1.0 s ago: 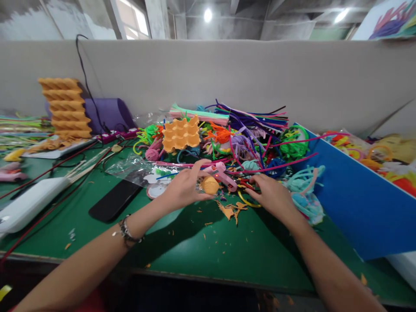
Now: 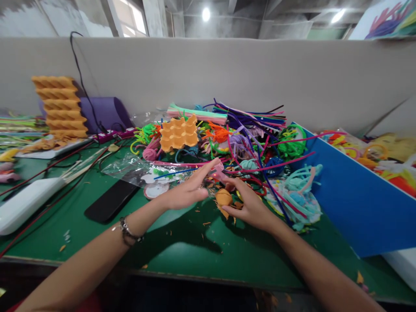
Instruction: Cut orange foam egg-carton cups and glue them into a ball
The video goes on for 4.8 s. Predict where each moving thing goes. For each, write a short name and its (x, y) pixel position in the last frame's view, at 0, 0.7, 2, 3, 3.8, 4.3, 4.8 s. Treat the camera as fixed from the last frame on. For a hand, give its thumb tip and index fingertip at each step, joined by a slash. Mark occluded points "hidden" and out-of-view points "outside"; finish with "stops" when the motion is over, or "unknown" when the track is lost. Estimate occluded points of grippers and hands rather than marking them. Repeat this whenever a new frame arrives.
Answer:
orange foam ball: (224, 198) (214, 204) (214, 204) (214, 204) (210, 188) (211, 188) (207, 181)
left hand: (210, 193)/(221, 160) (194, 149)/(220, 146) (217, 155)/(228, 154) (220, 215)/(232, 180) (213, 197)/(219, 168) (213, 199)/(216, 169) (211, 191)/(210, 164)
right hand: (223, 204)/(220, 180) (219, 210)/(214, 183) (213, 172)/(209, 177) (247, 154)/(249, 160) (234, 181)/(224, 176) (233, 176)/(231, 190) (234, 177)/(236, 191)

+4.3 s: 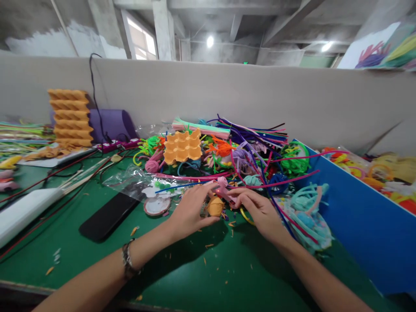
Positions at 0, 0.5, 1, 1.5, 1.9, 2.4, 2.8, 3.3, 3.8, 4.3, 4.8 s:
orange foam ball: (215, 206) (211, 199) (219, 192) (213, 189) (202, 181) (212, 184) (221, 185) (210, 183) (222, 176) (209, 167) (206, 221)
scissors with yellow and red handles: (244, 211) (244, 211) (244, 211) (244, 211) (244, 211) (244, 211) (244, 211) (244, 211) (260, 219) (262, 223) (259, 220)
orange foam scrap: hidden hidden (226, 219) (227, 206) (236, 200) (225, 217) stops
left hand: (216, 218)/(220, 185) (214, 209)/(213, 180) (220, 196)/(214, 177) (214, 188)/(208, 178) (203, 180)/(197, 172) (214, 181)/(216, 178) (227, 183)/(229, 186) (216, 185)/(210, 177) (228, 181)/(222, 172) (212, 170)/(210, 166) (209, 229)/(208, 211)
right hand: (238, 194)/(236, 209) (239, 195)/(241, 210) (222, 213)/(222, 211) (233, 207)/(233, 217) (242, 203)/(241, 210) (235, 205)/(234, 203) (241, 195)/(242, 200) (260, 216)/(262, 215) (265, 212)/(260, 206) (266, 214)/(262, 211) (265, 214)/(261, 214)

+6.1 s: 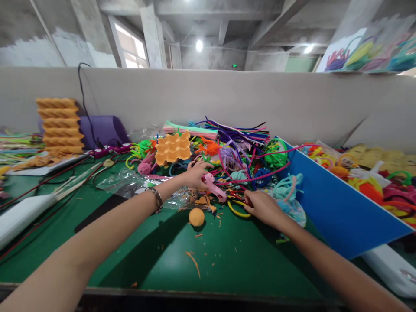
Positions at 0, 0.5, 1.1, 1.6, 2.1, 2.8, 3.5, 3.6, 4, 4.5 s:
orange foam ball: (196, 217) (196, 217) (196, 217) (197, 217) (197, 196) (199, 182) (202, 186) (202, 185) stops
scissors with yellow and red handles: (237, 203) (249, 213) (272, 218) (227, 182) (224, 182) (220, 208) (220, 207) (220, 206) stops
left hand: (207, 191)/(208, 185) (208, 188)/(207, 183) (202, 182)/(201, 164) (197, 223)/(202, 199) (199, 199)/(200, 181) (196, 180)/(197, 172) (202, 186)/(207, 181) (202, 186)/(206, 181) (202, 186)/(205, 181) (200, 186)/(203, 183)
right hand: (248, 206)/(247, 205) (266, 218)/(263, 220) (293, 229)/(292, 227) (231, 199)/(227, 187) (226, 196)/(222, 190) (213, 230)/(217, 207) (218, 226)/(222, 211) (215, 224)/(224, 211) (212, 214)/(224, 214) (214, 211)/(223, 216)

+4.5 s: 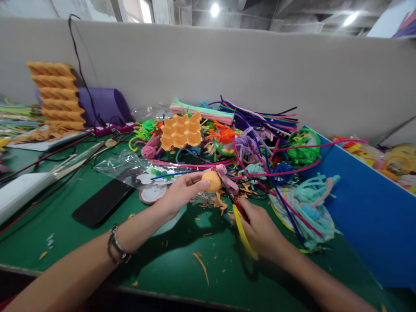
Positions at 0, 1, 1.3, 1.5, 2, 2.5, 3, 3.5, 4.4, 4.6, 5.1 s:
orange foam ball: (211, 181) (209, 188) (208, 181) (212, 180) (214, 183) (208, 186) (189, 185) (187, 178) (207, 174) (211, 173) (212, 181)
scissors with yellow and red handles: (237, 211) (241, 216) (245, 205) (240, 212) (241, 214) (239, 215) (235, 215) (238, 211) stops
left hand: (214, 182)/(216, 176) (212, 191)/(217, 186) (212, 181)/(215, 178) (216, 179)/(219, 176) (219, 186)/(219, 176) (212, 188)/(214, 182) (194, 188)/(193, 180) (189, 172)/(195, 176) unknown
right hand: (228, 211)/(238, 217) (227, 215)/(243, 223) (234, 214)/(238, 210) (224, 229)/(235, 213) (224, 224)/(241, 218) (228, 212)/(243, 222) (227, 220)/(237, 213) (225, 220)/(233, 209) (228, 214)/(232, 212) (229, 213)/(232, 212) (226, 217)/(232, 214)

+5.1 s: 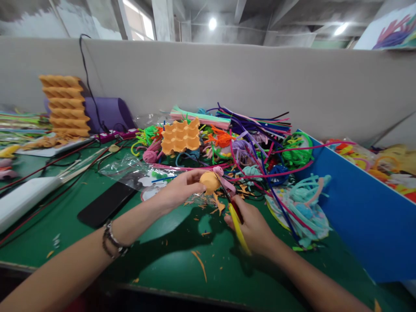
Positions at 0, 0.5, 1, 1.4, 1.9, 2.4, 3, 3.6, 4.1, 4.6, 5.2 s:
orange foam ball: (209, 182) (210, 179) (211, 187) (209, 186) (210, 192) (201, 183) (212, 184) (211, 188) (202, 184) (212, 182) (212, 185)
left hand: (210, 189)/(214, 175) (214, 178)/(211, 169) (218, 192)/(217, 171) (212, 186)/(211, 166) (215, 196)/(216, 170) (205, 182)/(204, 162) (214, 191)/(217, 175) (214, 194)/(218, 180) (204, 184)/(205, 169) (214, 185)/(215, 175) (213, 186)/(215, 177)
right hand: (223, 216)/(229, 213) (227, 205)/(237, 214) (224, 213)/(233, 213) (225, 210)/(237, 218) (222, 215)/(233, 217) (227, 209)/(239, 214) (222, 217)/(233, 211) (222, 217)/(236, 212) (228, 209)/(238, 214) (218, 222)/(231, 212) (222, 209)/(235, 216)

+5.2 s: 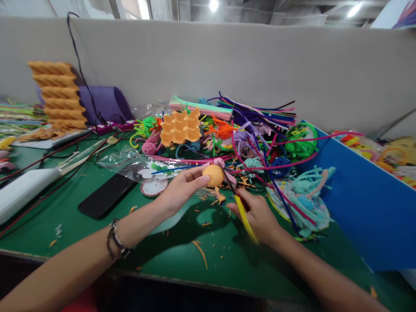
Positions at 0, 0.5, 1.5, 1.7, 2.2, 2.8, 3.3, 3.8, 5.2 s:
orange foam ball: (213, 176) (214, 175) (209, 180) (205, 175) (201, 180) (204, 186) (200, 180) (176, 154) (181, 173)
scissors with yellow and red handles: (239, 203) (236, 200) (237, 203) (239, 199) (234, 204) (231, 205) (238, 202) (235, 204) (178, 171)
left hand: (214, 177)/(216, 168) (216, 179)/(219, 168) (208, 183)/(213, 170) (205, 178)/(211, 168) (206, 189)/(208, 166) (209, 195)/(211, 170) (199, 179)/(204, 162) (163, 143)/(187, 142) (182, 181)/(185, 158)
right hand: (223, 201)/(236, 208) (219, 213)/(232, 201) (223, 203)/(239, 209) (228, 197)/(242, 207) (218, 220)/(228, 200) (216, 221)/(230, 206) (225, 200)/(243, 210) (223, 203)/(239, 211) (202, 168)/(183, 182)

